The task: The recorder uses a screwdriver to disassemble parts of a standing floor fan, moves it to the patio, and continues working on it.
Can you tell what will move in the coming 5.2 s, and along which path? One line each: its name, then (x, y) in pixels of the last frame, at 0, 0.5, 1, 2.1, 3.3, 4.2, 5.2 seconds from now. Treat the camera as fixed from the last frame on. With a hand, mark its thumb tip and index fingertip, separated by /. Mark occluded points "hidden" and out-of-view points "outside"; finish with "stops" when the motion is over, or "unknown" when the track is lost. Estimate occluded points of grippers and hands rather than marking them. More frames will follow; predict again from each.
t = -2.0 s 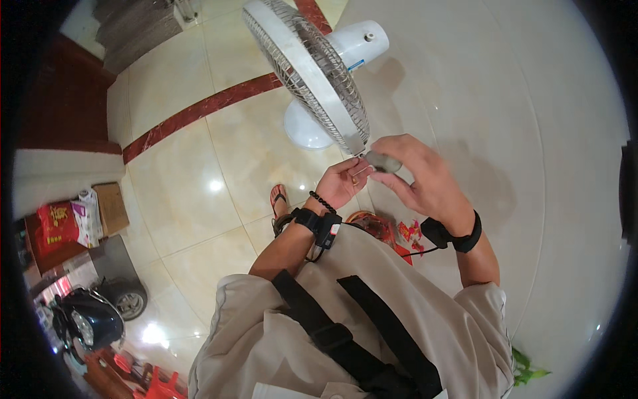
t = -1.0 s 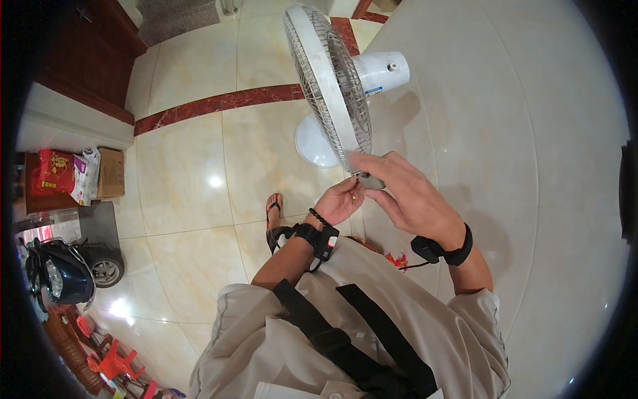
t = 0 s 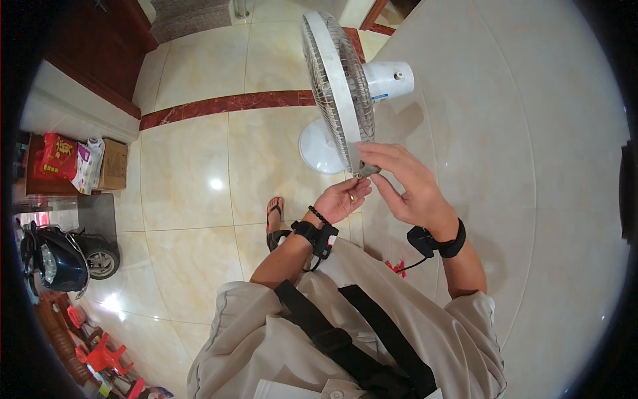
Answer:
grey-handled screwdriver: (368, 171) (363, 177) (371, 176) (371, 181) (374, 189) stops
left hand: (351, 177)/(362, 177) (354, 179)/(364, 178) (355, 180)/(366, 179) (356, 185)/(369, 185) (360, 191)/(373, 192) (360, 198)/(374, 199) (360, 198)/(374, 199)
right hand: (371, 179)/(369, 157) (367, 184)/(366, 163) (375, 183)/(372, 161) (375, 187)/(371, 167) (382, 195)/(378, 177) (379, 204)/(381, 176) (387, 199)/(381, 178)

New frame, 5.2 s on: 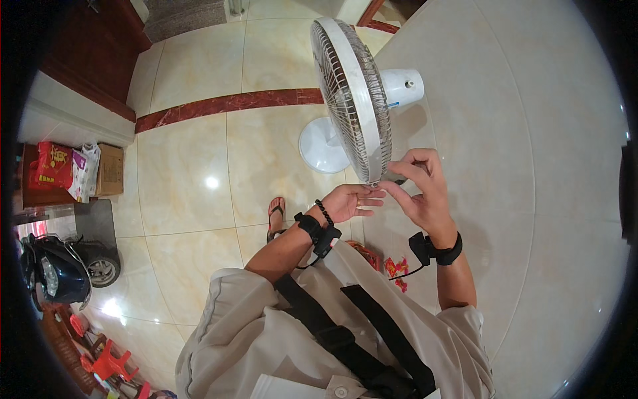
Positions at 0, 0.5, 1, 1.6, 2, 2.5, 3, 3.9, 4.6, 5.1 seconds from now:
white standing fan: (359, 102) (359, 102) (359, 102) (359, 102) (359, 102) (359, 102) (375, 101) (376, 119) (377, 116) (373, 109)
grey-handled screwdriver: (393, 177) (394, 175) (396, 184) (392, 192) (395, 190) (420, 191) (384, 220) (358, 210) (362, 207) (368, 209)
left hand: (368, 187)/(380, 187) (368, 188)/(381, 189) (367, 191)/(381, 191) (368, 192)/(381, 194) (368, 194)/(382, 196) (371, 195)/(382, 198) (362, 205)/(369, 201) (362, 186)/(367, 184) (366, 186)/(371, 186) (367, 186)/(378, 188)
right hand: (400, 185)/(396, 164) (395, 189)/(397, 165) (389, 198)/(396, 171) (397, 196)/(396, 174) (395, 200)/(395, 176) (422, 202)/(429, 176) (376, 199)/(373, 196) (355, 190)/(352, 188) (359, 189)/(355, 189) (362, 190)/(361, 190)

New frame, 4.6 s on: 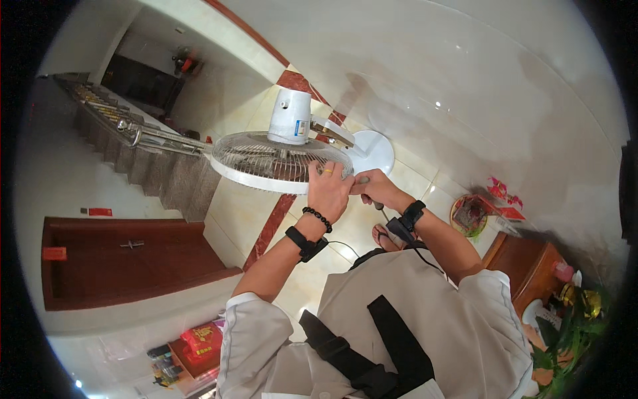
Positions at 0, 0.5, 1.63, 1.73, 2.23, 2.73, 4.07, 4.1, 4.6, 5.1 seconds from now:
white standing fan: (285, 152) (282, 150) (269, 151) stops
white power cord with plug: hidden hidden hidden hidden hidden hidden hidden hidden outside (307, 16)
left hand: (344, 187)/(349, 182) (346, 186)/(357, 176) (213, 180)/(214, 175) (215, 182)/(219, 180) (222, 193)/(224, 193) (203, 162)/(204, 162) outside outside outside (315, 10)/(314, 12)
right hand: (351, 190)/(353, 191) (354, 188)/(356, 187) (386, 206)/(394, 196) (395, 218)/(401, 210) (326, 210)/(335, 211) (313, 201)/(318, 203) (291, 107)/(295, 110) (289, 105)/(292, 109) (262, 86)/(262, 92) (265, 83)/(267, 84)

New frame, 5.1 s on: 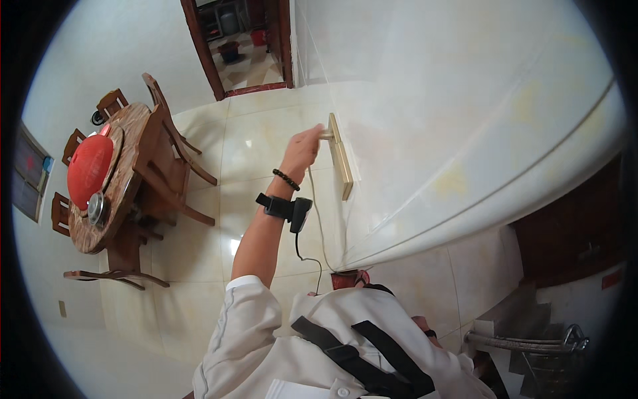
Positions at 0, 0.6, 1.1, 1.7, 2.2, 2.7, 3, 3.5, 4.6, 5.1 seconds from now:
white standing fan: (442, 55) (442, 55) (442, 55) (442, 55) (424, 127) (443, 122) (450, 131) (461, 133) (492, 62) (492, 46)
grey-handled screwdriver: hidden hidden hidden (480, 208) (496, 138) (491, 129) (498, 136) (501, 145) (519, 72) (519, 55)
white power cord with plug: (323, 135) (327, 278) (537, 230) (434, 140) hidden hidden hidden hidden hidden hidden
left hand: (305, 124)/(303, 143) (326, 308)/(335, 300) (535, 263)/(537, 239) (469, 165)/(464, 165) (410, 149)/(399, 141) (388, 170)/(380, 162) (392, 178)/(387, 171) (416, 172)/(412, 165) (481, 67)/(480, 66) (484, 47)/(484, 46)
right hand: (410, 321)/(407, 319) (422, 276)/(423, 273) (457, 286)/(447, 274) (477, 209)/(470, 202) (489, 138)/(488, 124) (486, 133)/(481, 117) (490, 139)/(487, 129) (496, 144)/(494, 138) (516, 68)/(514, 69) (515, 49)/(517, 53)

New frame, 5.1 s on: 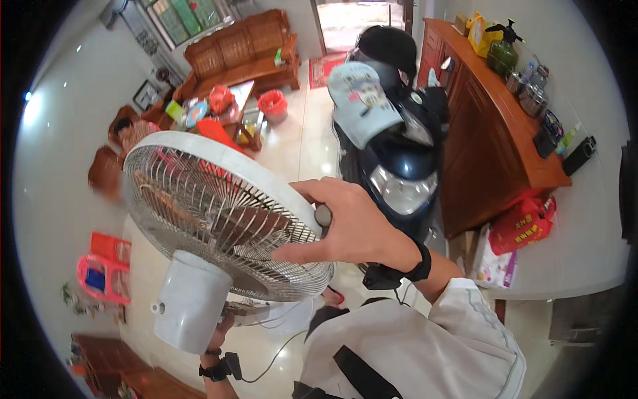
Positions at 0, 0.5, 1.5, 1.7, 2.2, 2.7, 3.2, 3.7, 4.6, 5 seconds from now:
white standing fan: (214, 239) (233, 90) (306, 11) (312, 0) outside outside outside outside outside outside
grey-handled screwdriver: (323, 216) (286, 73) (324, 15) (328, 4) outside outside outside outside outside outside
white power cord with plug: hidden hidden (295, 22) (306, 12) (326, 1) outside outside outside outside outside
left hand: (234, 316)/(222, 301) (214, 148)/(214, 139) (286, 35)/(290, 30) (295, 26)/(300, 21) (313, 12)/(319, 9) outside outside outside outside outside
right hand: (287, 258)/(295, 195) (257, 83)/(278, 60) (314, 15)/(331, 14) (319, 3)/(338, 4) outside outside outside outside outside outside

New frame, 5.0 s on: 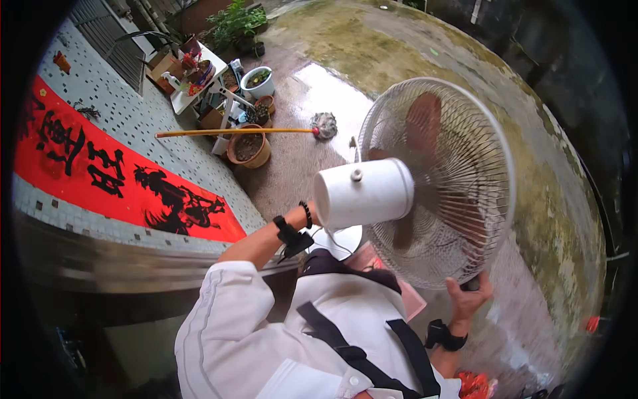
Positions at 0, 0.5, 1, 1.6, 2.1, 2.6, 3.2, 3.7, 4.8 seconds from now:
white standing fan: (414, 188) (333, 135) (290, 157) (265, 127) (265, 127) (265, 127) (265, 127) (266, 130) (264, 115)
grey-handled screwdriver: (471, 284) (404, 185) (338, 160) (320, 121) (322, 111) (324, 91) (267, 72) (253, 86) (249, 88)
white power cord with plug: (354, 145) (294, 128) (263, 163) (227, 211) (167, 108) (227, 105) stops
left hand: (352, 214)/(356, 201) (298, 177)/(298, 172) (267, 226)/(259, 223) (228, 204)/(232, 205) (194, 87)/(194, 89) (215, 119)/(203, 127) (314, 113)/(275, 128) (325, 140)/(315, 169) (289, 88)/(291, 110)
right hand: (446, 280)/(469, 261) (380, 187)/(393, 169) (319, 172)/(325, 146) (312, 137)/(300, 116) (316, 126)/(306, 113) (320, 101)/(308, 98) (261, 78)/(257, 80) (238, 97)/(243, 104) (248, 95)/(243, 102)

